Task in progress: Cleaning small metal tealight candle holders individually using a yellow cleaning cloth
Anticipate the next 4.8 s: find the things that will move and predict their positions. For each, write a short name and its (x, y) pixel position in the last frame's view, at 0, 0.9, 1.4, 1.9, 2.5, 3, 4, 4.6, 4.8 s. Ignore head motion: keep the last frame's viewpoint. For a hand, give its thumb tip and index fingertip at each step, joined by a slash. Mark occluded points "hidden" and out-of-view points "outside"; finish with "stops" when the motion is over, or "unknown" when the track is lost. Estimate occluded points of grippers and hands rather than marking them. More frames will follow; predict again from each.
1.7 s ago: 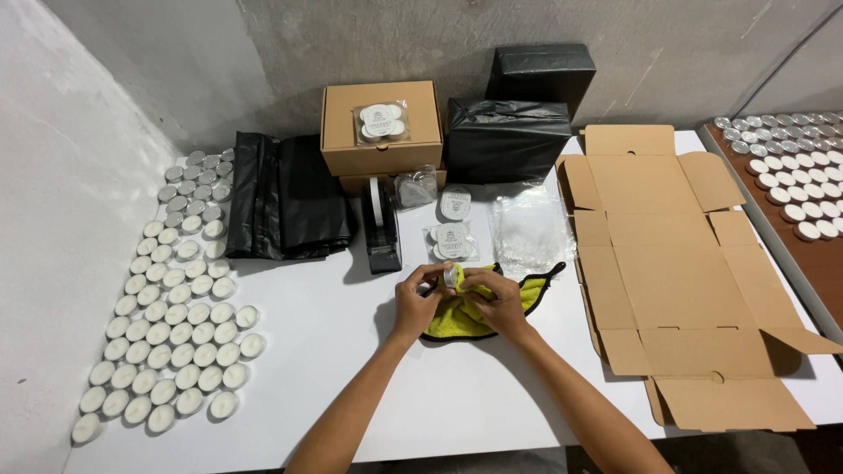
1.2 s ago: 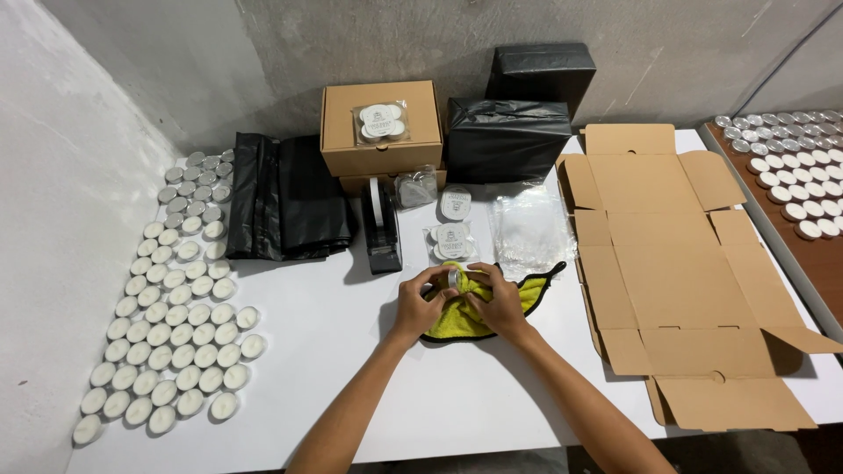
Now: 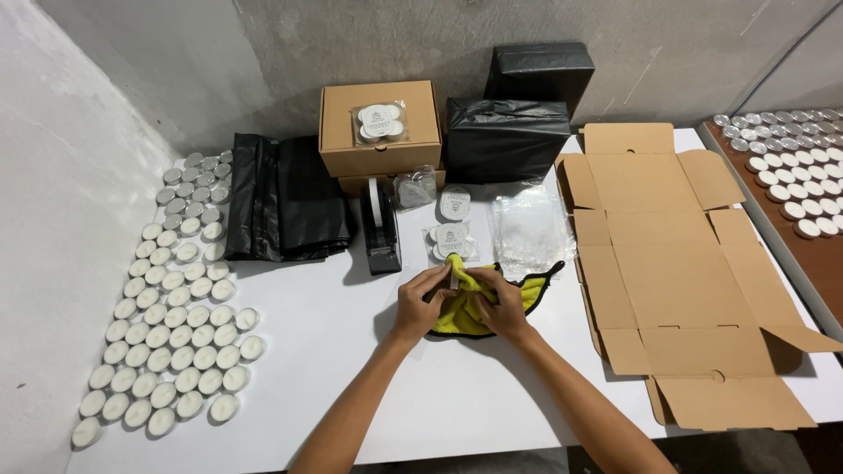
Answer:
left hand: (445, 282)/(451, 260) (441, 282)/(437, 249) (452, 283)/(445, 264) (448, 281)/(445, 265) (452, 282)/(448, 264) (454, 280)/(452, 263) (454, 283)/(453, 267) stops
right hand: (471, 288)/(467, 268) (467, 290)/(450, 279) (465, 284)/(448, 274) (467, 282)/(466, 263) stops

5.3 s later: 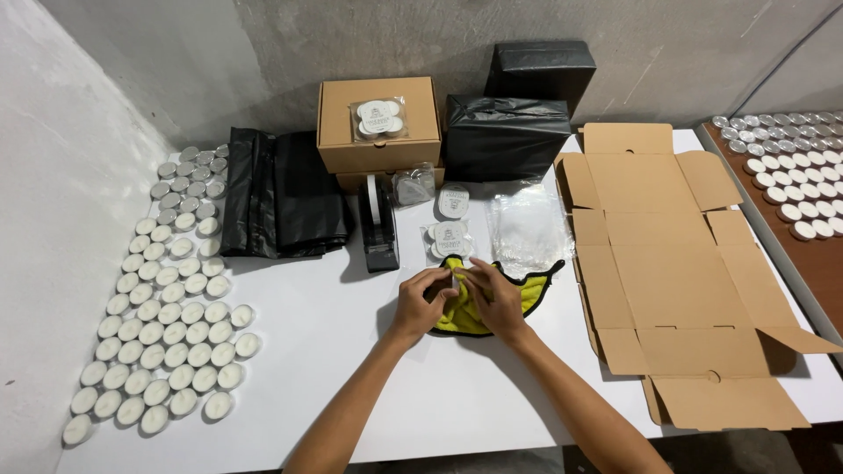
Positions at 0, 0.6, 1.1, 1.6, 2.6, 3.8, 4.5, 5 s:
right hand: (461, 277)/(464, 257) (455, 286)/(452, 265) (470, 278)/(460, 273) (460, 280)/(456, 270) (464, 270)/(457, 266) (460, 279)/(455, 279) (461, 282)/(456, 283) (466, 272)/(462, 274)

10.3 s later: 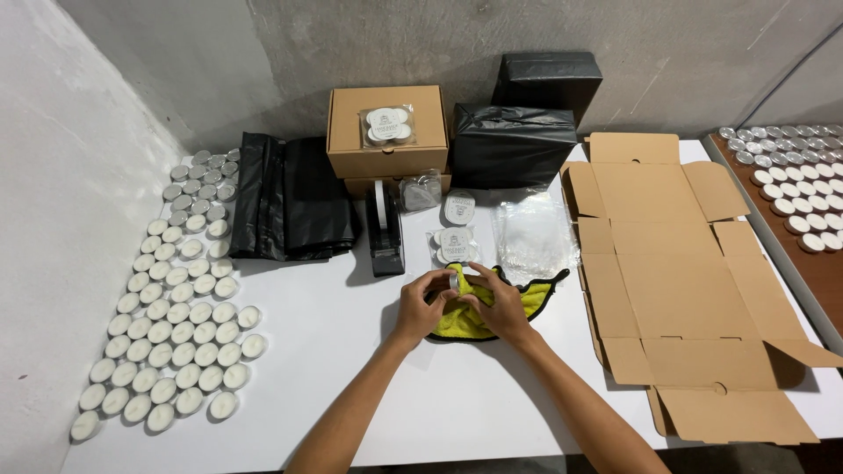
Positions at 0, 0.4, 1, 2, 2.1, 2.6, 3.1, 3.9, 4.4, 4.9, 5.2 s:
right hand: (464, 293)/(469, 261) (474, 285)/(474, 262) (475, 279)/(463, 272) (469, 285)/(462, 278) (469, 286)/(460, 279) (468, 286)/(468, 271) (463, 289)/(468, 262) (466, 291)/(472, 255) (464, 293)/(466, 263) (460, 297)/(466, 258) (467, 297)/(467, 258)

